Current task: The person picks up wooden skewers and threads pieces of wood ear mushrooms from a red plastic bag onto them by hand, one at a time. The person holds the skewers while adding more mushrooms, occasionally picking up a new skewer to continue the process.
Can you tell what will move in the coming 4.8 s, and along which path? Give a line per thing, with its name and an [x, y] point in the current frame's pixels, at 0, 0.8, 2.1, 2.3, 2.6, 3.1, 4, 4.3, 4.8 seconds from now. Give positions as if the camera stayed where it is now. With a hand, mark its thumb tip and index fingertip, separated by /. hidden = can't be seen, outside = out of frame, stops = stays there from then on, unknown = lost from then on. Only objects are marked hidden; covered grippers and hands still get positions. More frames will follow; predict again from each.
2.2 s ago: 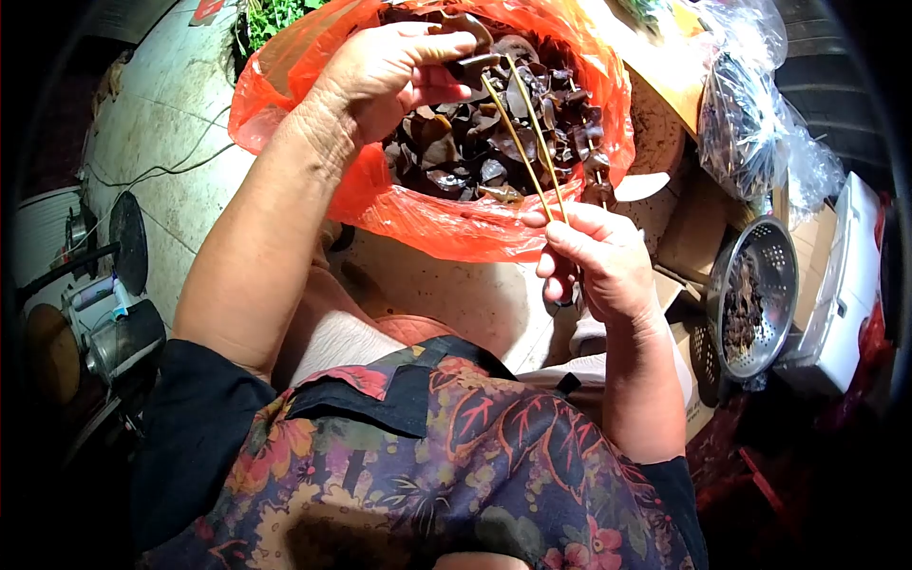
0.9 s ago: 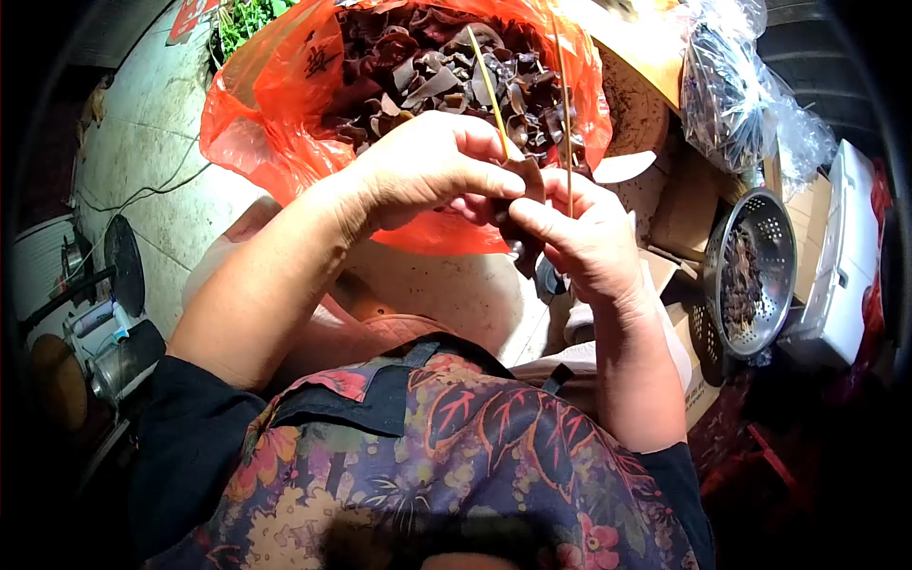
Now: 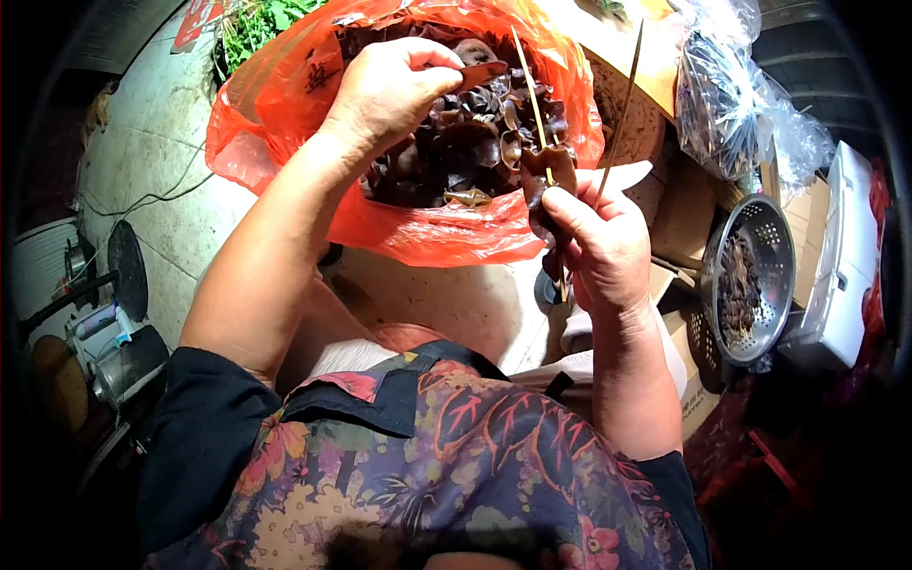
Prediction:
wooden skewer: [546, 160] [495, 169] [498, 168] [491, 166] [493, 170] [498, 169] [548, 144] [558, 146] [550, 152]
wooden skewer: [618, 131] [598, 139] [606, 143] [601, 138] [602, 139] [607, 140] [638, 143] [651, 145] [644, 139]
wood ear mushroom piece: [549, 197] [514, 212] [514, 208] [510, 209] [510, 211] [515, 209] [556, 185] [566, 186] [556, 185]
wood ear mushroom piece: [477, 73] [420, 37] [447, 80] [439, 72] [436, 72] [438, 75] [536, 120] [549, 120] [538, 120]
left hand: [456, 79]/[456, 74] [419, 52]/[415, 24] [432, 66]/[441, 61] [421, 58]/[419, 44] [423, 57]/[419, 35] [436, 66]/[449, 65] [439, 69]/[445, 75] [467, 142]/[468, 117] [413, 69]/[404, 42]
right hand: [558, 190]/[550, 192] [519, 209]/[515, 202] [515, 209]/[513, 200] [511, 209]/[508, 200] [511, 213]/[507, 199] [515, 208]/[510, 197] [557, 179]/[553, 180] [567, 184]/[561, 174] [558, 187]/[558, 190]

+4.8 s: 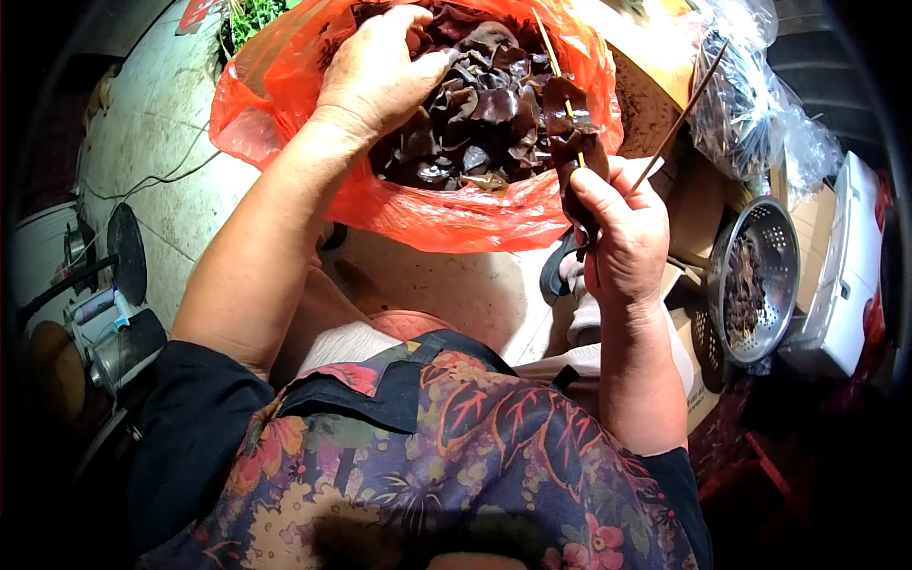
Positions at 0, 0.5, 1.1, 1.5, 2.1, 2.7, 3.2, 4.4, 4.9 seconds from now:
wooden skewer: [577, 140] [581, 140] [547, 139] [531, 149] [511, 158] [510, 158] [502, 159] [509, 156] [508, 152]
wooden skewer: [673, 133] [679, 135] [658, 122] [644, 123] [617, 123] [616, 130] [609, 129] [618, 122] [619, 120]
wood ear mushroom piece: [581, 174] [585, 176] [563, 195] [551, 201] [532, 202] [526, 203] [519, 201] [525, 197] [524, 194]
wood ear mushroom piece: [566, 105] [570, 108] [536, 123] [521, 135] [503, 144] [502, 140] [496, 140] [500, 137] [499, 132]
wood ear mushroom piece: hidden hidden [466, 58] [465, 31] [438, 21] [448, 27] [454, 47] [471, 71] [471, 73]
left hand: [434, 48]/[424, 21] [487, 120]/[483, 104] [456, 37]/[467, 21] [452, 43]/[466, 12] [439, 47]/[434, 0] [445, 27]/[433, 2] [449, 40]/[444, 25] [463, 66]/[472, 52] [446, 45]/[444, 28]
right hand: [584, 175]/[583, 179] [591, 178]/[586, 180] [566, 191]/[563, 185] [555, 201]/[553, 195] [535, 203]/[535, 201] [529, 201]/[527, 201] [517, 202]/[519, 201] [523, 195]/[525, 192] [526, 192]/[527, 191]

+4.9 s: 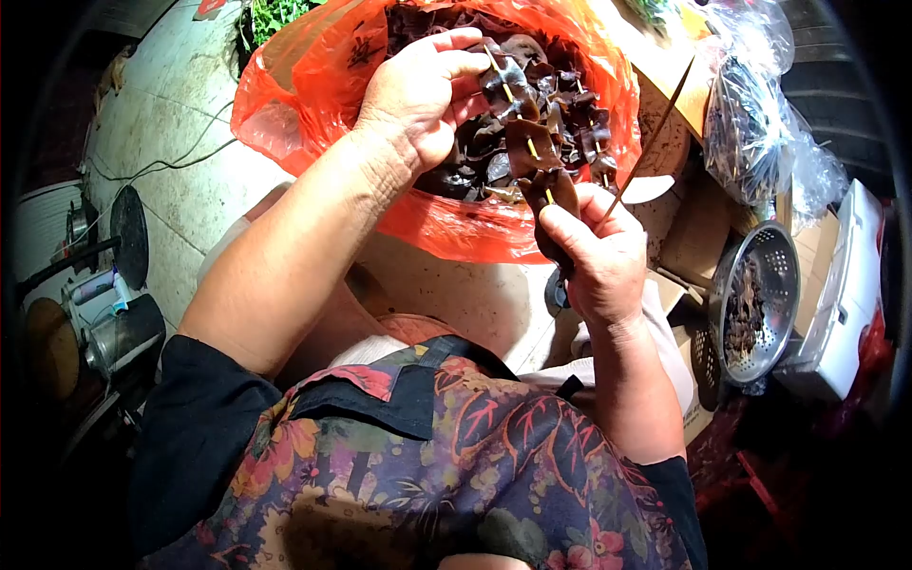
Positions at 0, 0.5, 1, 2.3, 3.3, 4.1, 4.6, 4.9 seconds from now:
wooden skewer: [539, 168] [543, 171] [544, 172] [645, 151] hidden [551, 124] stops
wooden skewer: [647, 147] [655, 148] [660, 146] [726, 172] hidden [521, 118] [506, 133] [505, 138]
wood ear mushroom piece: [551, 211] [556, 212] [557, 216] [644, 186] hidden [549, 169] stops
wood ear mushroom piece: [532, 148] [535, 150] [536, 154] [643, 126] hidden [553, 137] stops
wood ear mushroom piece: [504, 85] [503, 80] [506, 84] [638, 72] hidden [549, 86] stops
wood ear mushroom piece: hidden hidden hidden hidden [479, 121] [475, 71] [455, 39] [460, 40]
left hand: [483, 56]/[480, 38] [492, 50]/[494, 24] [484, 40]/[497, 34] [543, 95]/[537, 89] [482, 95]/[482, 82] [477, 91]/[478, 90] [470, 69]/[454, 26] [467, 64]/[464, 19]
right hand: [554, 209]/[554, 208] [560, 214]/[558, 208] [559, 218]/[558, 212] [647, 184]/[639, 176] [616, 157]/[631, 141] [542, 203]/[525, 194] [531, 218]/[515, 203] [529, 219]/[514, 209]

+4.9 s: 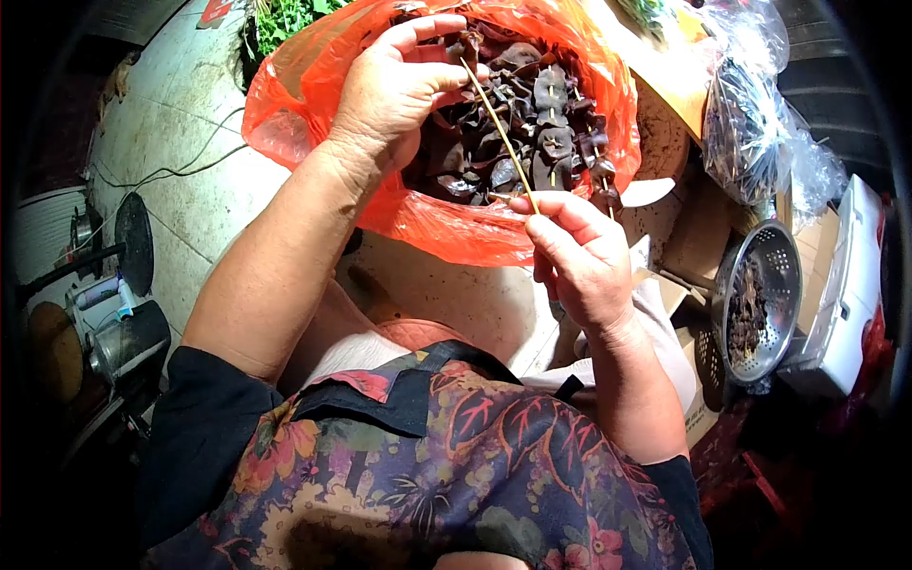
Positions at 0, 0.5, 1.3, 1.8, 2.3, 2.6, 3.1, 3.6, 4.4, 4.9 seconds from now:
wood ear mushroom piece: [465, 50] [471, 54] [485, 78] [476, 73] [488, 74] [481, 81] [501, 100] [477, 77] [481, 74] [497, 116]
left hand: [472, 73]/[468, 29] [487, 74]/[476, 31] [467, 66]/[467, 41] [454, 52]/[452, 34] [476, 59]/[476, 43] [453, 45]/[467, 36] [491, 84]/[500, 79] [464, 60]/[472, 55] [459, 35]/[469, 42] [489, 91]/[494, 100]
right hand: [534, 222]/[519, 212] [534, 220]/[518, 209] [536, 215]/[521, 202] [533, 218]/[515, 205] [539, 216]/[523, 205] [533, 222]/[519, 209] [532, 217]/[516, 203] [536, 232]/[521, 225] [537, 226]/[519, 214] [538, 231]/[531, 195]

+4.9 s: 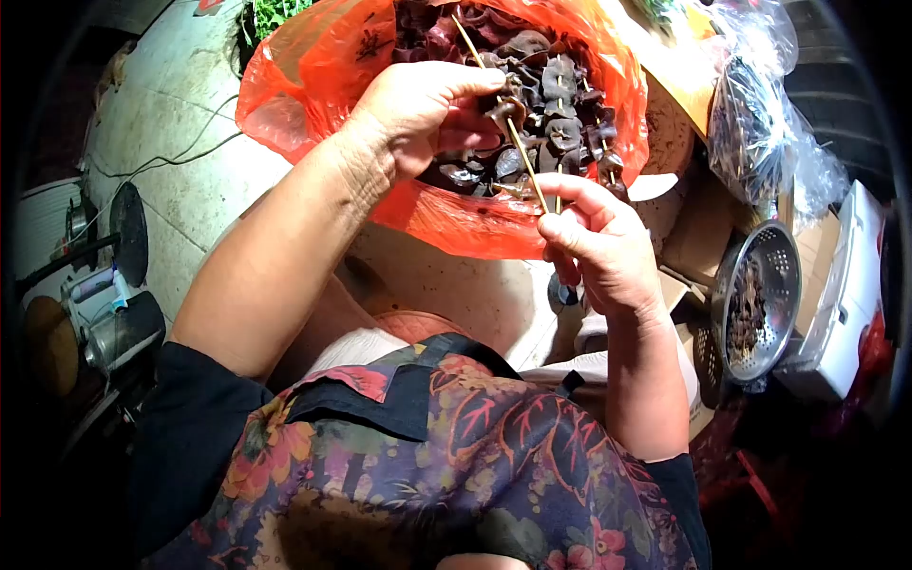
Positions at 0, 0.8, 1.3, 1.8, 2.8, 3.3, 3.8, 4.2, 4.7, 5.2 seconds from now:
wooden skewer: [512, 127] [540, 117] [533, 117] [550, 123] [525, 147] [533, 158] [533, 155] [535, 154] [539, 158] [544, 158]
wood ear mushroom piece: [506, 104] [548, 159] [546, 159] [560, 172] [542, 203] [547, 206] [548, 207] [548, 202] [554, 209] [557, 208]
wood ear mushroom piece: hidden hidden hidden hidden [450, 21] [474, 34] [481, 59] [486, 71] [487, 57] [502, 72]
left hand: [498, 77]/[503, 87] [527, 101]/[519, 86] [549, 147]/[553, 142] [553, 134]/[544, 141] [460, 35]/[448, 15] [482, 56]/[484, 7] [467, 43]/[476, 38] [473, 51]/[477, 28] [480, 48]/[487, 19] [493, 58]/[499, 46]
right hand: [546, 224]/[538, 187] [552, 197]/[548, 188] [550, 198]/[546, 195] [562, 197]/[550, 202] [553, 214]/[535, 223] [559, 213]/[541, 225] [559, 215]/[542, 227] [559, 209]/[539, 216] [564, 217]/[547, 229] [567, 218]/[552, 231]

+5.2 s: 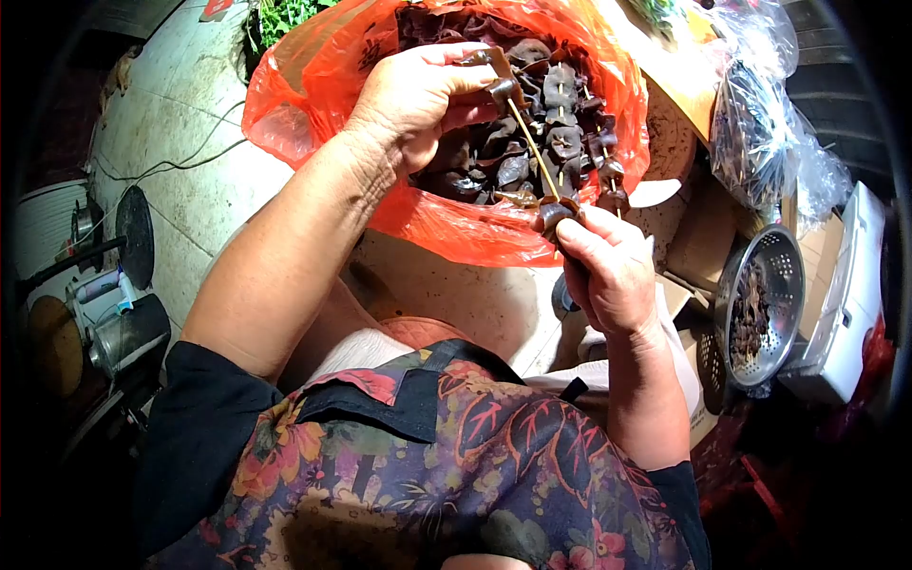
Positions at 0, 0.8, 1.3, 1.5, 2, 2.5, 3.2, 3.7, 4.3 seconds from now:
wood ear mushroom piece: [502, 81] [493, 82] [499, 77] [506, 88] [511, 94] [498, 86] [498, 101] [503, 107] [520, 105]
left hand: [492, 68]/[499, 55] [466, 51]/[465, 33] [487, 60]/[471, 29] [486, 64]/[483, 44] [473, 49]/[477, 38] [467, 42]/[462, 22] [464, 35]/[474, 27] [489, 54]/[501, 58] [534, 129]/[536, 127]
right hand: [566, 226]/[551, 239] [565, 221]/[542, 221] [554, 219]/[538, 221] [553, 220]/[535, 221] [558, 219]/[539, 219] [557, 221]/[537, 220] [557, 230]/[537, 228] [552, 225]/[532, 224] [560, 216]/[543, 221]

